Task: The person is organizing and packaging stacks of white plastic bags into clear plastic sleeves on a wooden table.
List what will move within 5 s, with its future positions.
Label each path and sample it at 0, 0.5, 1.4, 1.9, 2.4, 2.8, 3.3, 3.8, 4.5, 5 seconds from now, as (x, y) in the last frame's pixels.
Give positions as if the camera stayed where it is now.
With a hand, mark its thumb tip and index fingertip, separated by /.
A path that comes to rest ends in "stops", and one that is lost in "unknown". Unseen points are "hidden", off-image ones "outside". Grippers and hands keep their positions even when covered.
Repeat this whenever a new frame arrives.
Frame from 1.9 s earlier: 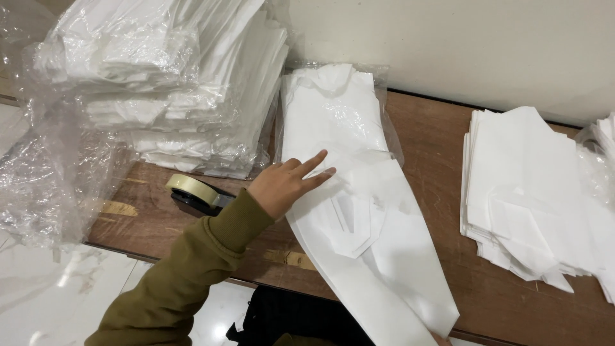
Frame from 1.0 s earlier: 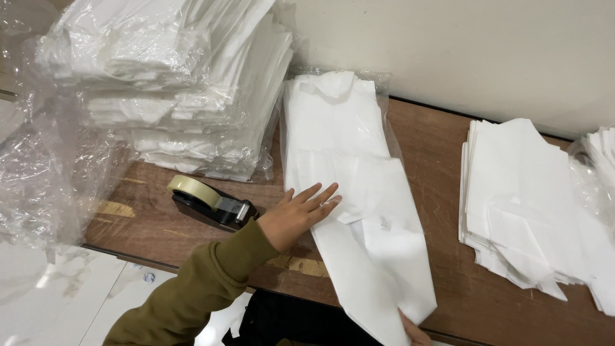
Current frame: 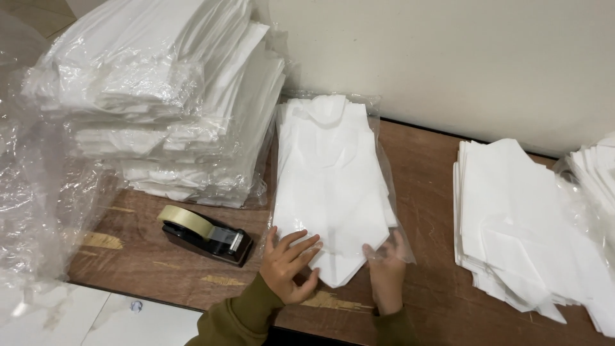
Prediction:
bunch of white bags: (332, 202) (334, 192) (339, 169) (336, 171) (339, 171) (334, 159) (339, 161) (350, 160) stops
bunch of white bags: (509, 219) (509, 219) (509, 219) (509, 219) (509, 219) (509, 219) (509, 219) (509, 219) (509, 219) (523, 217)
clear plastic sleeve: (334, 181) (335, 176) (338, 170) (336, 172) (338, 172) (333, 166) (336, 171) (341, 180) stops
left hand: (318, 268)/(321, 249) (315, 248)/(308, 256) (302, 227)/(307, 234) (300, 237)/(298, 200) (312, 228)/(299, 197) (296, 213)/(292, 185) (283, 233)/(306, 215) (304, 249)/(307, 246) (503, 242)/(476, 225) (499, 248)/(471, 222)
right hand: (365, 246)/(397, 231) (369, 224)/(400, 215) (383, 208)/(396, 198) (346, 223)/(383, 202) (348, 222)/(395, 197) (337, 224)/(363, 197) (333, 224)/(357, 200) (337, 254)/(373, 217) (597, 280)/(606, 290) (606, 284)/(611, 285)

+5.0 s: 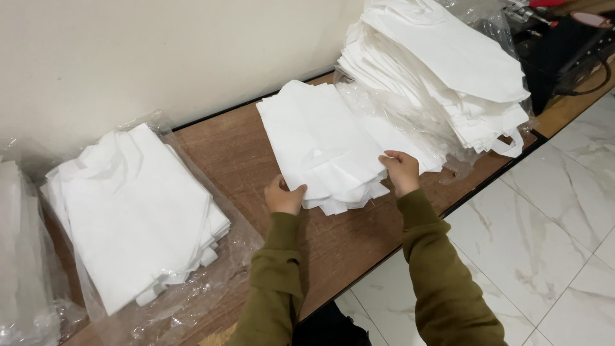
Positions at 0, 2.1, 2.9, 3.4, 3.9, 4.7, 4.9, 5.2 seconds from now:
bunch of white bags: (322, 142) hidden hidden (238, 308) (232, 296) (169, 256) (152, 236) (145, 232)
clear plastic sleeve: (144, 231) (136, 221) (132, 219) (131, 220) (139, 223) (136, 229) (134, 234) (129, 237)
left hand: (305, 186)/(280, 178) (128, 301)/(148, 262) (128, 326)/(159, 271) (119, 340)/(162, 270) outside/(173, 273) outside/(169, 284) outside/(170, 295) outside/(161, 295)

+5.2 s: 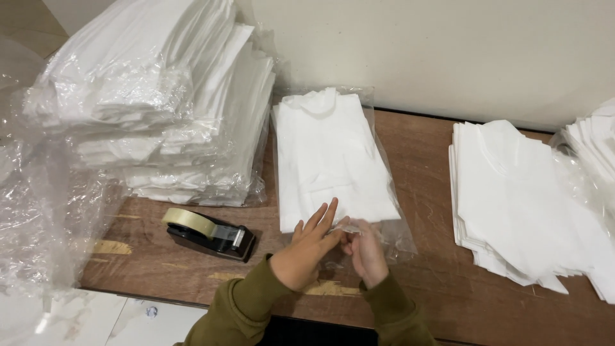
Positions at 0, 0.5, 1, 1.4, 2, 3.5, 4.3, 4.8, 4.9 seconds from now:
bunch of white bags: (334, 168) (334, 169) (323, 149) (324, 154) (337, 157) stops
bunch of white bags: (509, 200) (509, 200) (509, 200) (509, 200) (509, 200) (524, 254) (550, 252) (519, 263) (505, 262)
clear plastic sleeve: (334, 165) (334, 166) (327, 158) (330, 160) (343, 175) stops
left hand: (305, 260)/(349, 222) (309, 247)/(346, 214) (309, 230)/(338, 209) (302, 240)/(348, 222) (443, 265)/(459, 262) (486, 259)/(476, 231) (540, 289)/(530, 260) (429, 300)/(451, 301) (400, 299)/(400, 297)
right hand: (353, 218)/(348, 223) (343, 239)/(341, 219) (327, 211)/(316, 192) (323, 219)/(318, 191) (484, 261)/(475, 249) (556, 327)/(605, 316) (491, 323)/(517, 293) (526, 336)/(529, 321) outside/(521, 335)

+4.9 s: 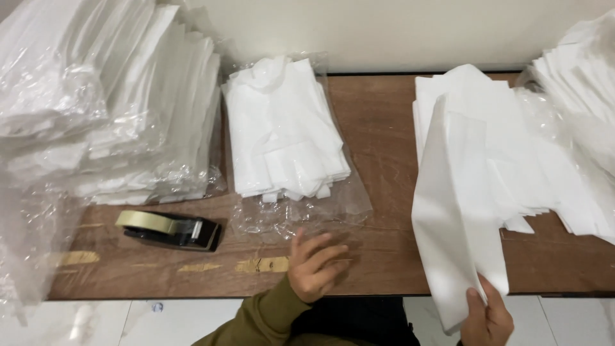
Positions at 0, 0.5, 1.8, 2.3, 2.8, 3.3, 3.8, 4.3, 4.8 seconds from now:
bunch of white bags: (459, 211) (293, 316) (330, 227) (302, 192) (282, 176) (279, 157) (271, 140) (273, 130) (274, 125)
clear plastic sleeve: (292, 146) (292, 146) (277, 133) (279, 138) (279, 142) (280, 141) (275, 144) (274, 140) (274, 136)
left hand: (348, 262)/(347, 261) (292, 211)/(286, 198) (254, 220)/(284, 171) (251, 214)/(297, 180) (261, 224)/(295, 187) (266, 228)/(294, 184) (270, 221)/(287, 199) (269, 214)/(286, 195) (249, 221)/(275, 192)
right hand: (474, 291)/(475, 279) (419, 343)/(396, 337) (373, 292)/(369, 263) (322, 250)/(312, 222) (295, 203)/(310, 175) (286, 224)/(304, 204) (261, 211)/(270, 181) (303, 173)/(300, 155) (321, 163)/(291, 154)

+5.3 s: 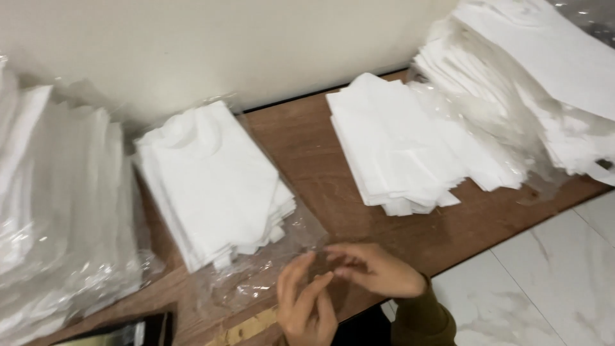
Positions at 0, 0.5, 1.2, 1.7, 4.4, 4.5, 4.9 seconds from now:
bunch of white bags: (392, 142) (392, 142) (397, 148) (399, 165) hidden (313, 265) (287, 246)
left hand: (319, 280)/(331, 272) (390, 182)/(360, 173) (376, 188)/(369, 172) (374, 207)/(349, 178) (211, 277)/(235, 245) (202, 282)/(240, 235) (219, 306)/(239, 247)
right hand: (338, 271)/(324, 248) (458, 172)/(468, 176) (470, 183)/(482, 182) (463, 221)/(457, 227) unknown

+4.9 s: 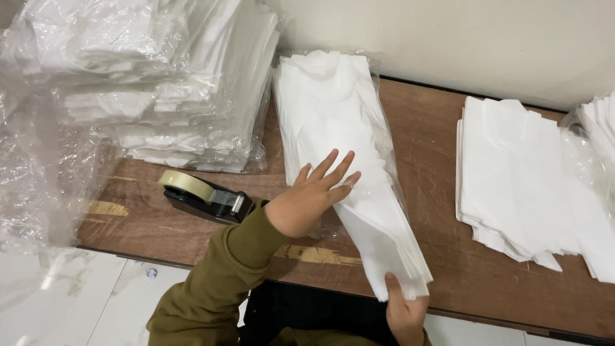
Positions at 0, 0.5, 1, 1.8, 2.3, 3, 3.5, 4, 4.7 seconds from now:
bunch of white bags: (367, 207) (353, 188) (349, 161) (335, 130) (334, 131) (331, 125) stops
left hand: (311, 215)/(358, 177) (298, 207)/(350, 182) (299, 222)/(348, 191) (309, 222)/(347, 198) (308, 222)/(341, 204) (315, 228)/(355, 194) (302, 222)/(352, 207) (474, 277)/(492, 277) (513, 219)/(463, 184)
right hand: (389, 274)/(394, 257) (376, 251)/(367, 242) (381, 219)/(395, 205) (368, 170)/(391, 167) (319, 210)/(339, 174) (323, 184)/(325, 160) (324, 190)/(359, 148) (435, 248)/(435, 220) (549, 234)/(580, 246)

